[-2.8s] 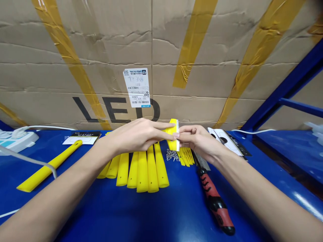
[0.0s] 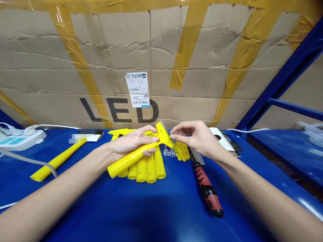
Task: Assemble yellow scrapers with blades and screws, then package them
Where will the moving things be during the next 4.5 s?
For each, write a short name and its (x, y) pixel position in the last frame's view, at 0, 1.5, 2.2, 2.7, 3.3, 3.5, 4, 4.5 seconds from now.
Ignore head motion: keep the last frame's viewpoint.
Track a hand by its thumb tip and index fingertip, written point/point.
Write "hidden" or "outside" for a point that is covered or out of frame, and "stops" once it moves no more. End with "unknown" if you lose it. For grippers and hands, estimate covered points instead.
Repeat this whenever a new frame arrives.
yellow scraper with blade: (143, 151) (137, 145) (137, 148) (140, 153) (144, 160) stops
left hand: (161, 140)/(157, 135) (154, 134)/(152, 128) (155, 136)/(153, 132) (160, 141)/(156, 136) (168, 147)/(163, 144) (168, 148)/(163, 144) stops
right hand: (170, 137)/(170, 137) (180, 149)/(179, 149) (177, 157)/(173, 159) (173, 143)/(174, 141) (171, 141)/(174, 136) (172, 141)/(174, 139) (169, 142)/(174, 124) (169, 143)/(172, 131)

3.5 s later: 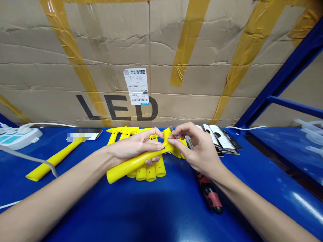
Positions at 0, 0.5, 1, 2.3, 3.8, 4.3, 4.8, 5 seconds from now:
yellow scraper with blade: (143, 159) (144, 158) (145, 159) (143, 153) (132, 154) (132, 155) (137, 159) (136, 158)
red and black screwdriver: (205, 184) (205, 184) (205, 184) (205, 184) (203, 146) (200, 140) stops
left hand: (169, 146)/(164, 142) (167, 147)/(163, 141) (169, 147)/(165, 142) (165, 136)/(159, 132) (152, 135)/(147, 131) (156, 136)/(149, 131) stops
right hand: (172, 139)/(174, 137) (170, 140)/(174, 122) (169, 141)/(173, 129) (195, 137)/(192, 135) (197, 150)/(195, 143) (205, 138)/(208, 137) (213, 133)/(213, 133) (213, 130)/(214, 135)

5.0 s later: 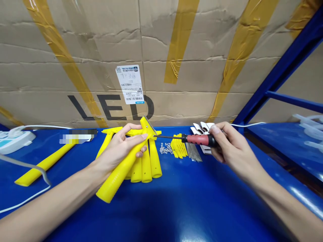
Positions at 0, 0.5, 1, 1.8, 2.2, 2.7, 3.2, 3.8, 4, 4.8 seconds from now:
right hand: (209, 128)/(210, 133) (205, 133)/(204, 130) (210, 129)/(207, 130) (206, 132)/(206, 129) (207, 132)/(204, 131) (204, 133)/(205, 133) (203, 136)/(201, 133) (204, 133)/(204, 136) (199, 141)/(199, 138) (194, 149)/(193, 142)

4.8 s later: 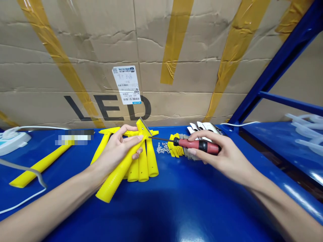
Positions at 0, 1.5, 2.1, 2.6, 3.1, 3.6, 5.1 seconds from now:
yellow scraper with blade: (127, 161) (125, 167) (124, 167) (126, 169) (128, 173) (128, 170) (128, 168)
red and black screwdriver: (189, 144) (190, 141) (189, 141) (189, 137) (190, 138) (188, 137) (186, 138)
left hand: (147, 136)/(139, 132) (148, 139)/(138, 135) (147, 138)/(137, 134) (149, 141)/(137, 136) (151, 143)/(139, 138) (147, 140)/(137, 136) (149, 141)/(137, 136)
right hand: (189, 148)/(188, 141) (192, 142)/(187, 137) (194, 143)/(192, 134) (203, 130)/(201, 132) (208, 127)/(202, 130) (203, 131)/(199, 132) (201, 137)/(200, 132)

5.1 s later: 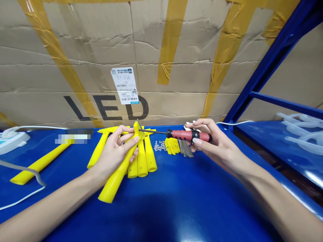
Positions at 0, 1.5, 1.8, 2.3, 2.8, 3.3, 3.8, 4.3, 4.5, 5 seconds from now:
red and black screwdriver: (181, 134) (180, 134) (184, 135) (181, 135) (183, 136) (184, 139) (187, 140) (186, 142) (188, 135) (179, 159)
left hand: (145, 138)/(135, 134) (144, 136)/(133, 134) (146, 138)/(136, 135) (144, 137)/(134, 134) (144, 136)/(135, 133) (145, 138)/(136, 134) (147, 138)/(138, 134) (147, 133)/(136, 125) (143, 131)/(138, 124) (145, 134)/(139, 125)
right hand: (194, 133)/(193, 129) (196, 128)/(194, 129) (199, 125)/(197, 130) (191, 137)/(191, 131) (189, 133)/(189, 136) (185, 135)/(181, 143) (185, 145)/(182, 137) (186, 136)/(184, 146) (192, 131)/(186, 128) (172, 157)/(166, 150)

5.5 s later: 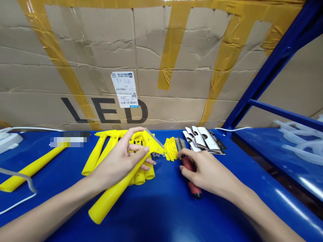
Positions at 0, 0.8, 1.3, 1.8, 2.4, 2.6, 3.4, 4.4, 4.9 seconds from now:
yellow scraper with blade: (128, 175) (162, 161) (167, 164) (164, 144) (151, 128) (152, 128) (155, 129) (132, 154) (82, 136)
red and black screwdriver: (189, 168) (188, 175) stops
black and white packaging card: (210, 139) (213, 144) (215, 145) (206, 128) (183, 144) (185, 145) (180, 145) (122, 135) (89, 106)
left hand: (154, 146)/(147, 131) (186, 147)/(181, 139) (191, 151)/(186, 139) (169, 131)/(165, 119) (148, 121)/(143, 110) (149, 120)/(145, 110) (151, 120)/(148, 110) (125, 114)/(133, 117) (86, 144)/(101, 140)
right hand: (186, 166)/(180, 164) (215, 152)/(201, 140) (222, 154)/(209, 141) (198, 147)/(206, 143) (185, 148)/(187, 156) (186, 143)/(194, 145) (182, 148)/(185, 125) (123, 132)/(133, 121) (94, 94)/(114, 99)

